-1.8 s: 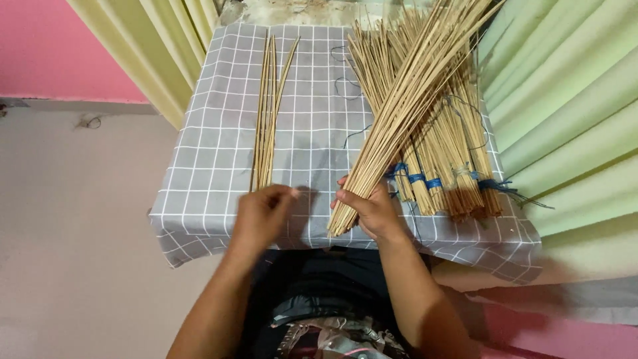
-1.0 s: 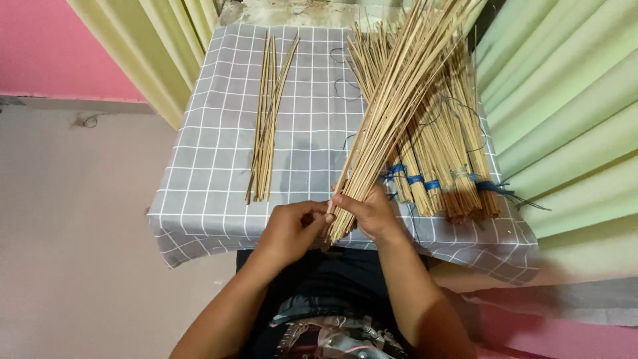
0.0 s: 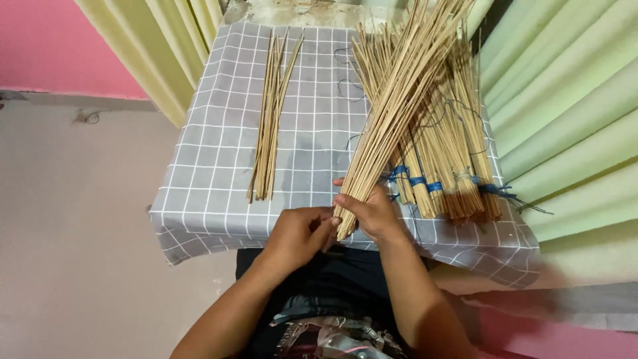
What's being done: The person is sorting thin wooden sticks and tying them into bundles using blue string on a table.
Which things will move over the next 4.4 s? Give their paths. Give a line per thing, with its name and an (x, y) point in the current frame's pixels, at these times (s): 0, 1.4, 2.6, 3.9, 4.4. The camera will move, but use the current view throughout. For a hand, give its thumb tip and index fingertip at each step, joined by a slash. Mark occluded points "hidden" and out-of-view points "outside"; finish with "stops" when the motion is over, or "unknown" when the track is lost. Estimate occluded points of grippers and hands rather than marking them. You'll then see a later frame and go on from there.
left hand: (335, 221)/(338, 219) (314, 214)/(323, 212) (279, 180)/(281, 185) (269, 179)/(264, 183) (326, 216)/(331, 222)

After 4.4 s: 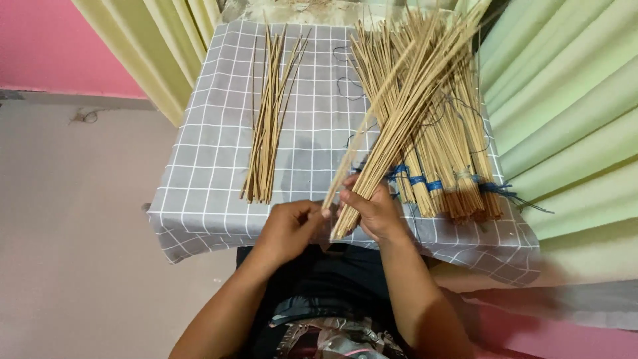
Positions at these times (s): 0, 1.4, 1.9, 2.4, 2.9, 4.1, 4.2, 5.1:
untied bunch of thin wooden sticks: (403, 113) (394, 113) (396, 117) (389, 117) (383, 118) (377, 119) (376, 117) (395, 117)
left hand: (325, 217)/(329, 222) (286, 186)/(290, 188) (319, 208)/(319, 205) (288, 189)/(292, 191) (301, 200)/(301, 197) (326, 214)/(328, 212) (322, 217)/(328, 213) (326, 227)/(331, 229)
right hand: (339, 190)/(345, 183) (340, 191)/(339, 181) (339, 190)/(337, 182) (339, 195)/(337, 183) (337, 196)/(337, 186) (330, 204)/(331, 190) (329, 206)/(328, 188) (334, 200)/(336, 183)

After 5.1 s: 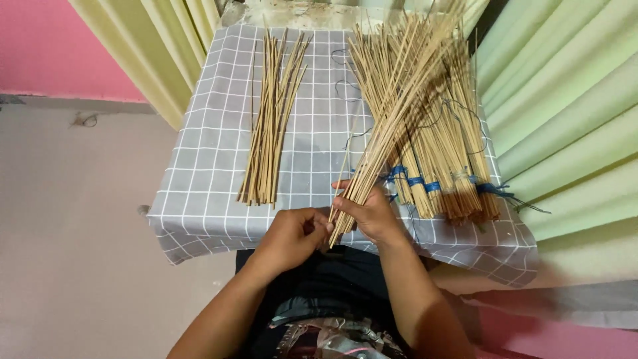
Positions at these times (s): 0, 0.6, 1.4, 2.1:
thin wooden stick: (352, 135) (316, 123) hidden hidden
left hand: (326, 228)/(332, 230) (287, 197)/(292, 196) (334, 229)/(333, 224) (256, 172)/(251, 193)

